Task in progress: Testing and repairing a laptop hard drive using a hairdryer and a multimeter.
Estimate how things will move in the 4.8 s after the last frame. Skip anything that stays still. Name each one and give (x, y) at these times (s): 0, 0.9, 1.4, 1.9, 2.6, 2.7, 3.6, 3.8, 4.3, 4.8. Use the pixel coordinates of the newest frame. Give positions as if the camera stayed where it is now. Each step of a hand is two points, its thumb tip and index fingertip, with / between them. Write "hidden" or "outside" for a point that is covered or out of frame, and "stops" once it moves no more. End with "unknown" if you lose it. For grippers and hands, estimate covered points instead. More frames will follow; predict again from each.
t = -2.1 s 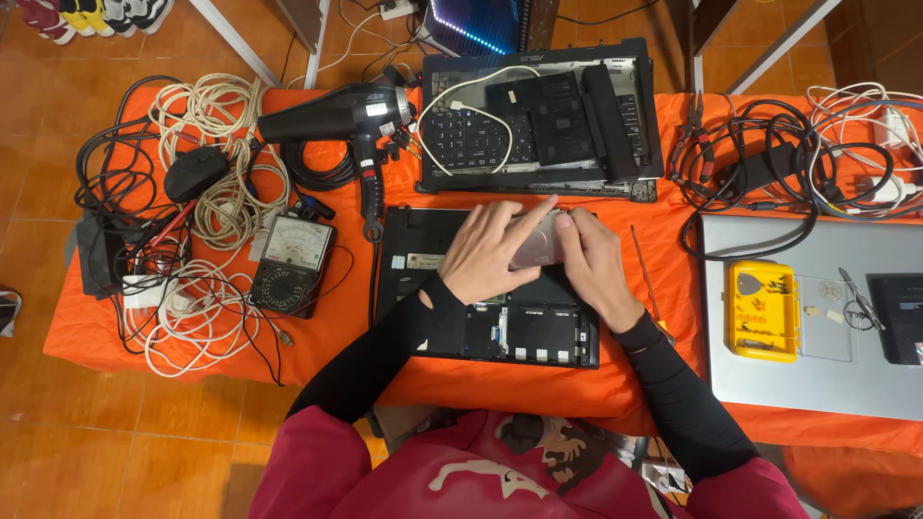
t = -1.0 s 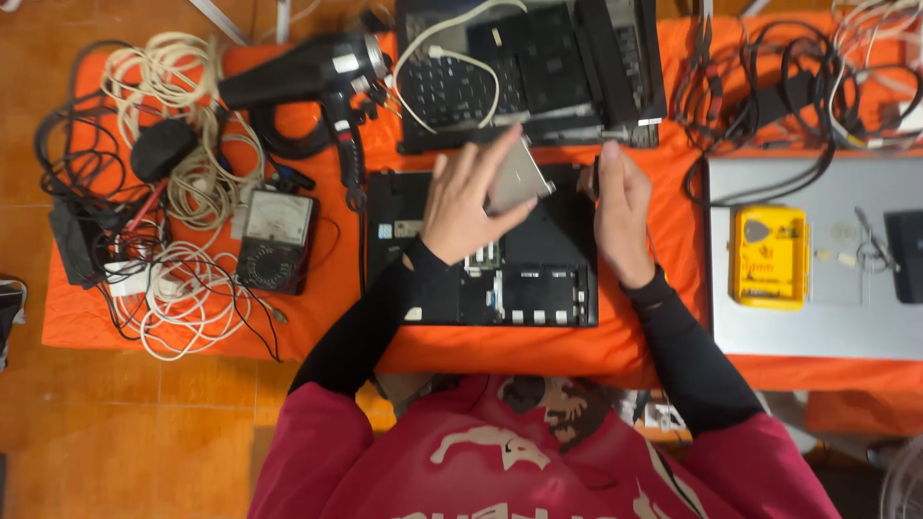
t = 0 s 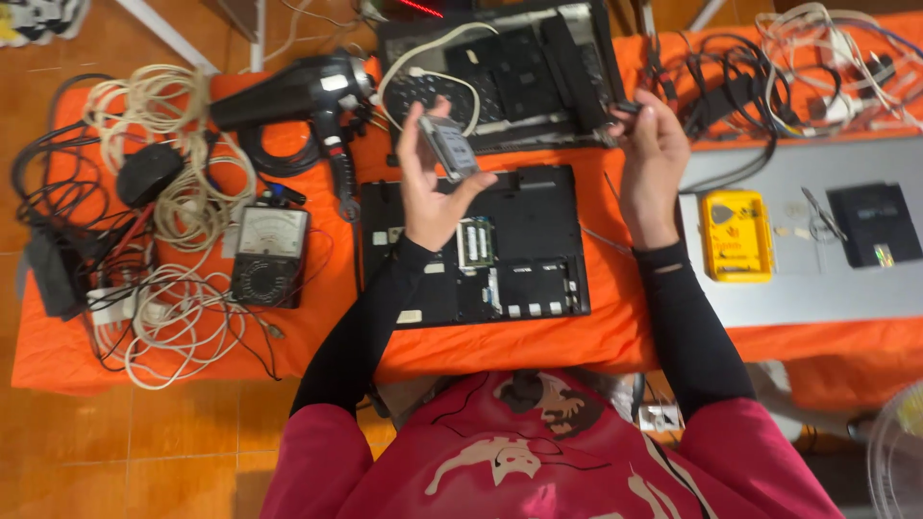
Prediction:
silver solid-state drive with label: (448, 147) (466, 162) (468, 153) (477, 152) (415, 162) (352, 159) (233, 214) (244, 199) (341, 140) (373, 140)
small black drive connector: (626, 108) (624, 109) (612, 116) (630, 89) (616, 97) hidden hidden hidden hidden hidden
black hair dryer: (303, 92) (303, 92) (303, 92) (303, 92) (303, 92) (303, 92) (299, 87) (369, 81) (555, 130) (561, 150)
left hand: (494, 180)/(417, 107) (505, 183)/(456, 135) (510, 182)/(455, 125) (515, 185)/(465, 120) (400, 206)/(414, 122) (323, 193)/(352, 125) (228, 223)/(228, 174) (226, 227)/(220, 177) (291, 150)/(301, 98) (356, 148)/(336, 96)
right hand: (652, 110)/(637, 93) (631, 120)/(639, 99) (625, 122)/(625, 112) (639, 104)/(643, 88) (628, 102)/(627, 90) (578, 106)/(576, 91) (317, 142)/(325, 138) (392, 164)/(387, 136) (538, 190)/(531, 188) (541, 207)/(548, 208)

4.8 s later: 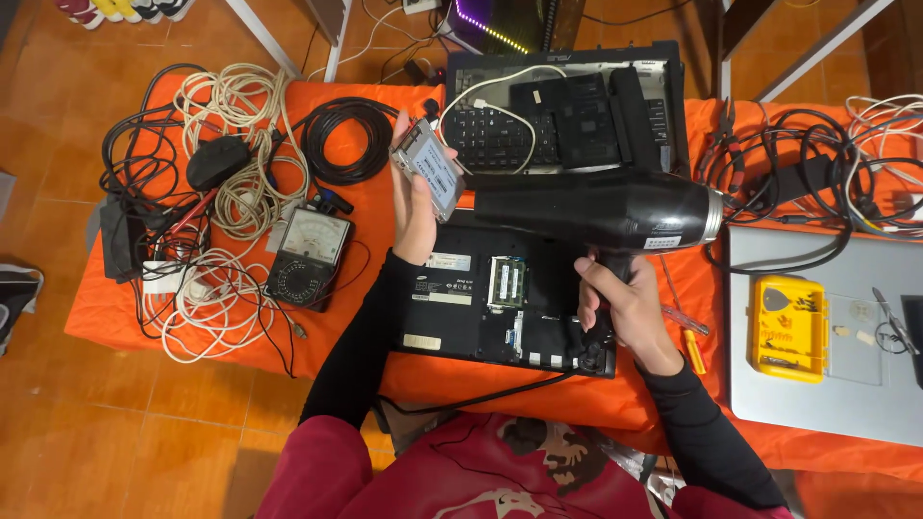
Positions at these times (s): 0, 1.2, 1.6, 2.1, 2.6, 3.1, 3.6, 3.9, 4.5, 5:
silver solid-state drive with label: (430, 169) (458, 168) (452, 167) (486, 197) (486, 188) (469, 190) (462, 182) (466, 190) stops
black hair dryer: (613, 211) (626, 209) (635, 204) (652, 201) (654, 201) (647, 200) (640, 200) stops
left hand: (413, 175)/(403, 120) (488, 222)/(455, 133) (477, 190)/(434, 134) (504, 233)/(488, 163) (495, 242)/(489, 155) (447, 224)/(477, 159) (416, 191)/(476, 153) (416, 203)/(460, 134) (445, 207)/(483, 167) (444, 199)/(482, 173)
right hand: (582, 262)/(589, 264) (593, 255)/(593, 261) (599, 251)/(599, 256) (613, 247)/(615, 259) (617, 245)/(618, 256) (611, 248)/(612, 251) (607, 247)/(608, 252) (610, 246)/(608, 255) (610, 243)/(609, 262) (603, 247)/(605, 254)

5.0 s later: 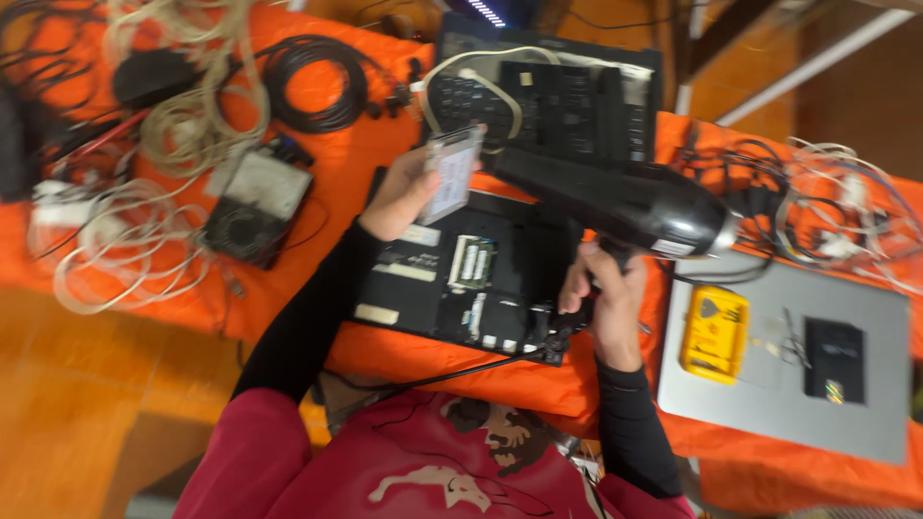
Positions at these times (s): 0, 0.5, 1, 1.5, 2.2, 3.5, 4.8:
silver solid-state drive with label: (453, 173) (448, 163) (438, 155) (437, 144) (437, 148) (434, 169) (457, 172)
left hand: (430, 178)/(469, 152) (434, 178)/(460, 135) (440, 188)/(434, 111) (443, 182)/(415, 100) (440, 187)/(416, 101) (434, 194)/(436, 119) (464, 198)/(460, 132)

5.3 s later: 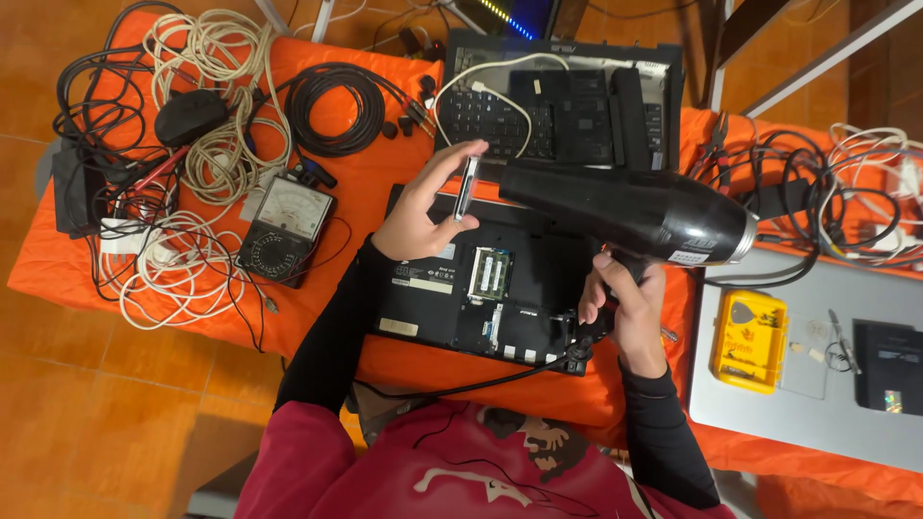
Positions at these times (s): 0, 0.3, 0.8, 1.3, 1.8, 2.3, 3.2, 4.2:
silver solid-state drive with label: (466, 187) (463, 182) (448, 158) (454, 163) (440, 139) (448, 142) (469, 158) (469, 160)
black hair dryer: (637, 212) (645, 204) (638, 209) (645, 205) (636, 207) (635, 210) (657, 210) (654, 209)
left hand: (480, 220)/(475, 147) (433, 192)/(480, 153) (402, 124)/(465, 109) (415, 134)/(464, 113) (421, 140)/(443, 115) (467, 160)/(443, 106) (485, 186)/(456, 116) (484, 186)/(460, 119)

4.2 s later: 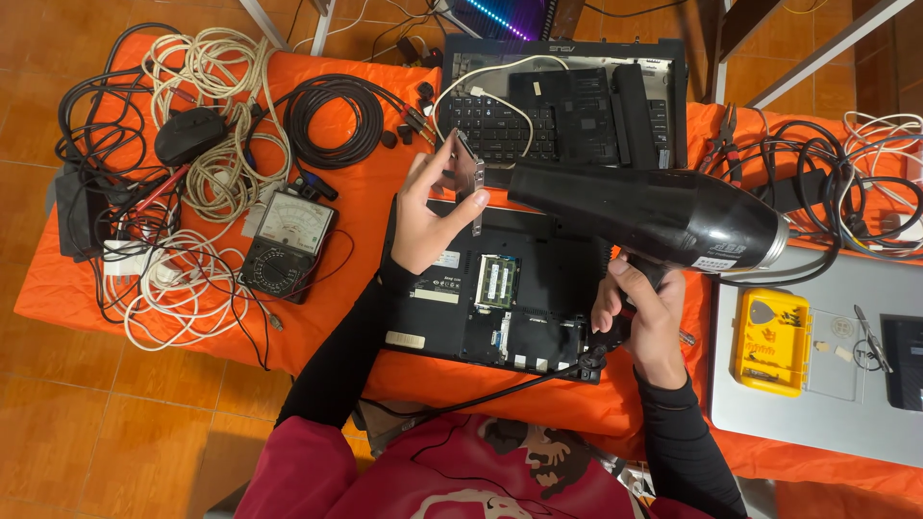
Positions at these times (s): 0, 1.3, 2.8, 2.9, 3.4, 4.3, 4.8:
silver solid-state drive with label: (467, 173) (480, 184) (461, 198) (460, 196) (456, 189) (455, 180) (471, 187)
left hand: (483, 199)/(456, 133) (482, 218)/(480, 145) (427, 180)/(478, 177) (427, 178)/(476, 176) (419, 170)/(472, 169) (425, 179)/(459, 145) (447, 189)/(486, 163)

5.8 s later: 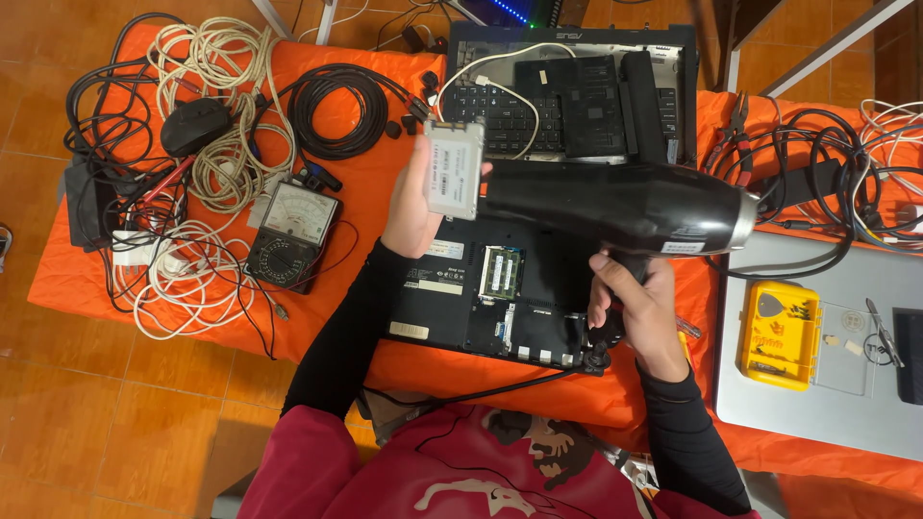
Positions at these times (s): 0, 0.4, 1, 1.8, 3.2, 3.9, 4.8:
silver solid-state drive with label: (454, 169) (469, 176) (479, 179) (484, 169) (443, 147) (474, 185) (493, 190)
black hair dryer: (632, 208) (654, 203) (656, 204) (659, 206) (645, 211) (655, 212) (693, 200)
left hand: (412, 140)/(465, 135) (431, 146)/(478, 127) (454, 170)/(474, 123) (485, 206)/(486, 143) (412, 154)/(431, 105) (478, 199)/(482, 138) (472, 175)/(527, 166)
right hand: (598, 260)/(599, 259) (613, 251)/(612, 253) (615, 253)/(612, 257) (615, 255)/(613, 257) (605, 259)/(603, 262) (613, 259)/(611, 259) (647, 247)/(648, 253)

